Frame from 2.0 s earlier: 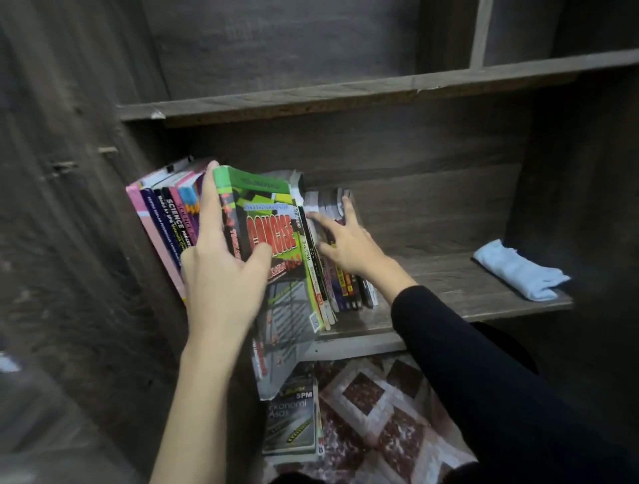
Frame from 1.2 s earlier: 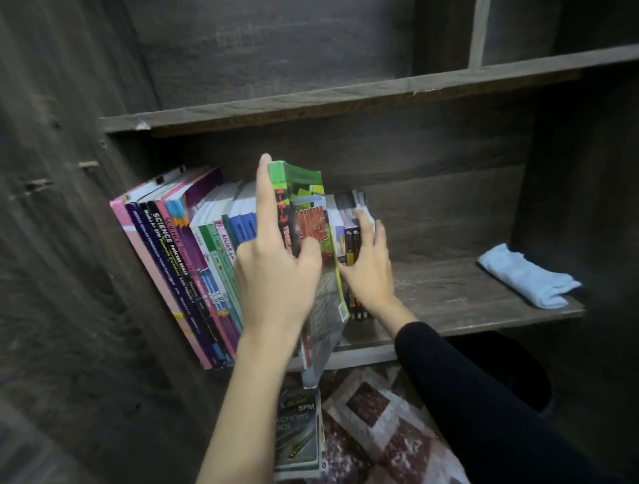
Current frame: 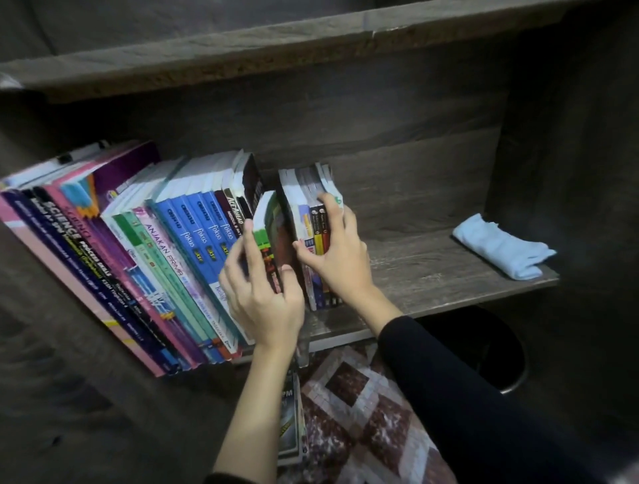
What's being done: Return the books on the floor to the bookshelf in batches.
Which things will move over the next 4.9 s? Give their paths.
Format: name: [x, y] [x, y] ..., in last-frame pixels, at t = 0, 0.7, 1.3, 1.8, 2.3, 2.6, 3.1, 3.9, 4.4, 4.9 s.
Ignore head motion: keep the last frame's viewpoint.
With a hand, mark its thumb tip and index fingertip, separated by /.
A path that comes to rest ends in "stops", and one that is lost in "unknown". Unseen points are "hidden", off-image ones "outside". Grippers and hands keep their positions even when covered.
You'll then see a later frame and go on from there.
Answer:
green Concise textbook: [277, 254] [270, 250] [252, 262] [262, 245] [263, 235] [270, 239] stops
comic book with teal spine: [329, 195] [329, 195] [329, 195] [329, 195] [329, 195] [329, 195] [317, 218] [310, 216] [320, 255] [315, 260]
left hand: [283, 258]/[240, 222] [291, 267]/[254, 241] [289, 299]/[264, 265] [292, 287]/[274, 245] [292, 298]/[273, 242] [293, 293]/[272, 245] [312, 230]/[299, 189] [328, 243]/[315, 214] [332, 268]/[297, 231] [323, 262]/[305, 231]
right hand: [295, 242]/[320, 193] [290, 240]/[319, 186] [329, 300]/[337, 266] [325, 298]/[339, 262] [327, 299]/[339, 261] [326, 299]/[337, 262] [339, 261]/[336, 245] [337, 264]/[335, 247] [338, 265]/[334, 255] [342, 264]/[337, 260]

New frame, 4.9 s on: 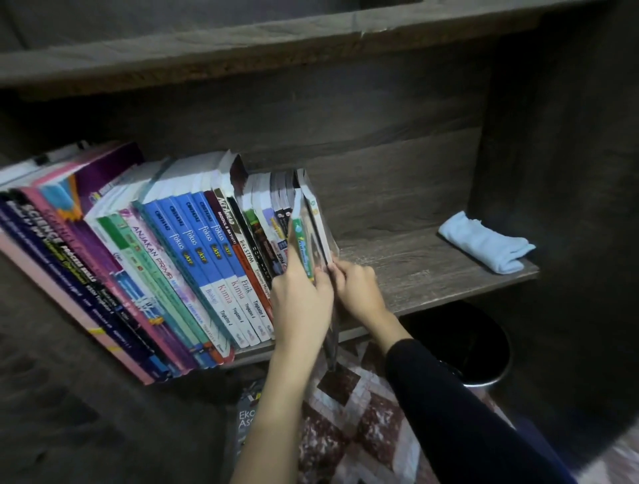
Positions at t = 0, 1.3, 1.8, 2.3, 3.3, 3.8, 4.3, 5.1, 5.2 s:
comic book with teal spine: [308, 259] [229, 277] [247, 267] [260, 245] [284, 254] [273, 266] [271, 252] [266, 228] [266, 226]
left hand: [315, 262]/[297, 231] [223, 257]/[185, 222] [239, 253]/[214, 219] [256, 233]/[232, 190] [291, 261]/[264, 226] [296, 291]/[252, 241] [309, 328]/[257, 254] [287, 295]/[256, 242] [288, 291]/[255, 240]
right hand: [333, 264]/[327, 260] [276, 238]/[255, 195] [287, 228]/[260, 195] [302, 224]/[280, 193] [305, 227]/[283, 193] [304, 229]/[288, 191] [318, 295]/[326, 256] [323, 297]/[329, 258] [323, 297]/[328, 257]

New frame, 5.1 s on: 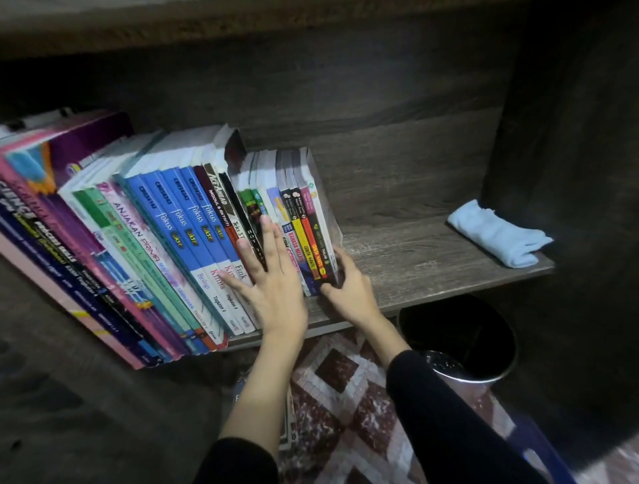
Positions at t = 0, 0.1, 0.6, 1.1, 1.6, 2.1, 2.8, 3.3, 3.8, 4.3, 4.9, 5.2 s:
comic book with teal spine: [264, 210] [263, 208] [277, 237] stops
gray Ekonomi Asas book: [285, 414] [285, 414] [285, 414] [285, 414] [285, 414] [285, 414] [256, 400] [258, 397] [262, 403] [271, 392] [333, 401] [406, 421]
thick purple novel: hidden hidden hidden hidden hidden hidden [272, 449] [275, 449] [285, 456] [295, 427] [363, 414] [421, 424]
thin children's book with cartoon animals: hidden hidden hidden hidden hidden hidden hidden hidden hidden hidden [353, 446] [406, 461]
left hand: [286, 281]/[253, 224] [287, 277]/[253, 223] [289, 280]/[265, 226] [293, 283]/[265, 226] [279, 311]/[280, 278] [228, 406]/[230, 393] [241, 424]/[238, 436] [243, 426]/[242, 441] [265, 416]/[273, 430] [280, 397]/[285, 411] [339, 385]/[344, 416] [395, 383]/[396, 422]
right hand: [323, 284]/[332, 244] [324, 285]/[331, 243] [316, 281]/[333, 248] [316, 284]/[336, 251] [339, 292]/[348, 270] [308, 368]/[314, 374] [283, 413]/[293, 423] [275, 431]/[279, 427] [278, 407]/[287, 432] [291, 387]/[301, 400] [357, 368]/[373, 384] [424, 360]/[442, 374]

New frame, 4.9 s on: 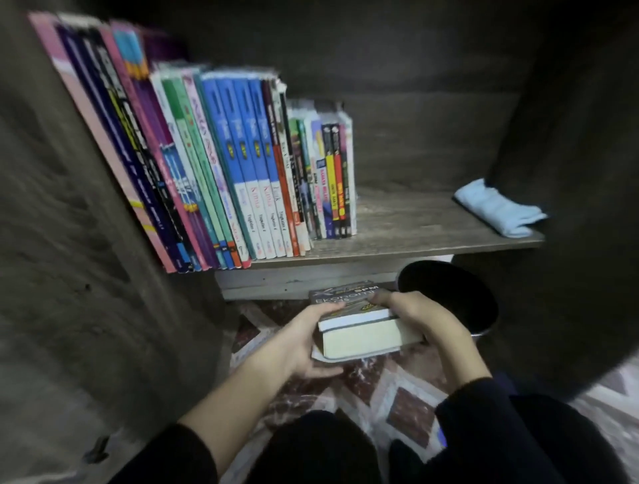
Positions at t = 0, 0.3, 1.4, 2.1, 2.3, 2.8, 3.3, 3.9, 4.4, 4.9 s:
gray Ekonomi Asas book: [349, 302] [422, 298] [442, 198] [427, 192] [448, 166] [526, 219] hidden hidden hidden hidden
thick purple novel: [364, 337] [497, 387] [489, 189] [459, 185] [480, 142] [490, 179] [487, 198] [481, 164] stops
thin children's book with cartoon animals: [354, 358] [403, 355] [389, 255] [391, 249] [414, 218] [453, 197] [453, 210] [435, 205] [445, 176] [401, 142]
left hand: [349, 305]/[350, 332] [405, 291]/[401, 324] [442, 211]/[427, 229] [423, 203]/[422, 222] [411, 167]/[426, 197] [424, 201]/[424, 205] [432, 212]/[416, 208] [423, 214]/[421, 208] [413, 181]/[415, 157] [377, 109]/[381, 79]
right hand: [365, 296]/[376, 314] [431, 277]/[442, 298] [451, 212]/[459, 238] [435, 256]/[442, 216] [438, 234]/[466, 200] [461, 210]/[463, 211] [466, 214]/[463, 257] [453, 204]/[494, 201] [465, 204]/[480, 181] [407, 181]/[411, 152]

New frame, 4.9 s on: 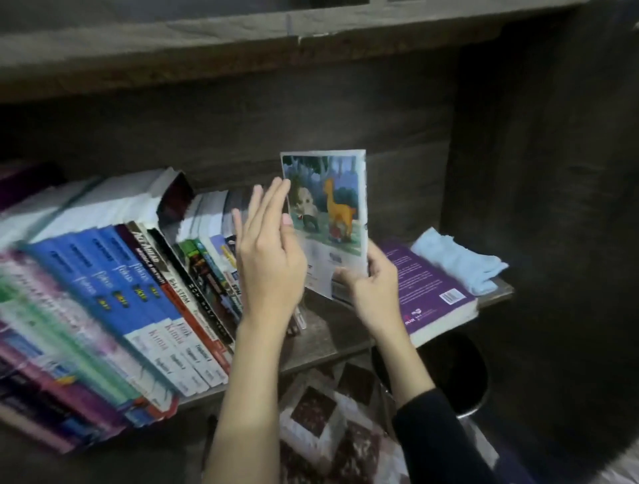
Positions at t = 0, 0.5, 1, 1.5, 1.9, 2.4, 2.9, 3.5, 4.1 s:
thick purple novel: [424, 291] [424, 291] [424, 291] [424, 291] [424, 291] [393, 285] [404, 285] [392, 283] [384, 237]
thin children's book with cartoon animals: [327, 225] [284, 260] [286, 264] [286, 259] stops
left hand: [279, 215]/[278, 178] [303, 254]/[268, 188] [297, 263]/[268, 197] [277, 248]/[263, 207] [273, 247]/[262, 207] [298, 238]/[310, 213] [387, 286]/[373, 307] [366, 270]/[374, 285] [314, 216]/[309, 192]
right hand: [341, 272]/[339, 239] [300, 309]/[295, 262] [308, 339]/[294, 284] [304, 321]/[297, 291] [308, 322]/[297, 290] [393, 267]/[387, 248] [418, 278]/[441, 288] [403, 279]/[418, 290] [370, 271]/[402, 240]

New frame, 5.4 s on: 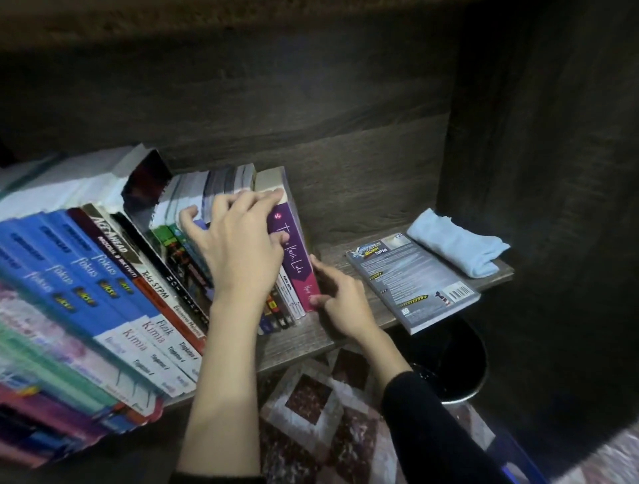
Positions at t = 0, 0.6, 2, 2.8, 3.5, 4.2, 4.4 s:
gray Ekonomi Asas book: [412, 279] [412, 279] [404, 277] [398, 279] [417, 227] [338, 257] [329, 260]
thick purple novel: [292, 250] [291, 246] [303, 239] stops
left hand: [284, 222]/[275, 183] [282, 225]/[272, 187] [380, 282]/[370, 283] [373, 279]/[369, 262] [365, 235]/[367, 210] [341, 211]/[320, 182] [345, 233]/[312, 179]
right hand: [314, 301]/[312, 255] [312, 296]/[312, 255] [435, 254]/[435, 241] [412, 286]/[424, 285] [413, 256]/[427, 225] [330, 287]/[338, 246] [325, 290]/[325, 243]

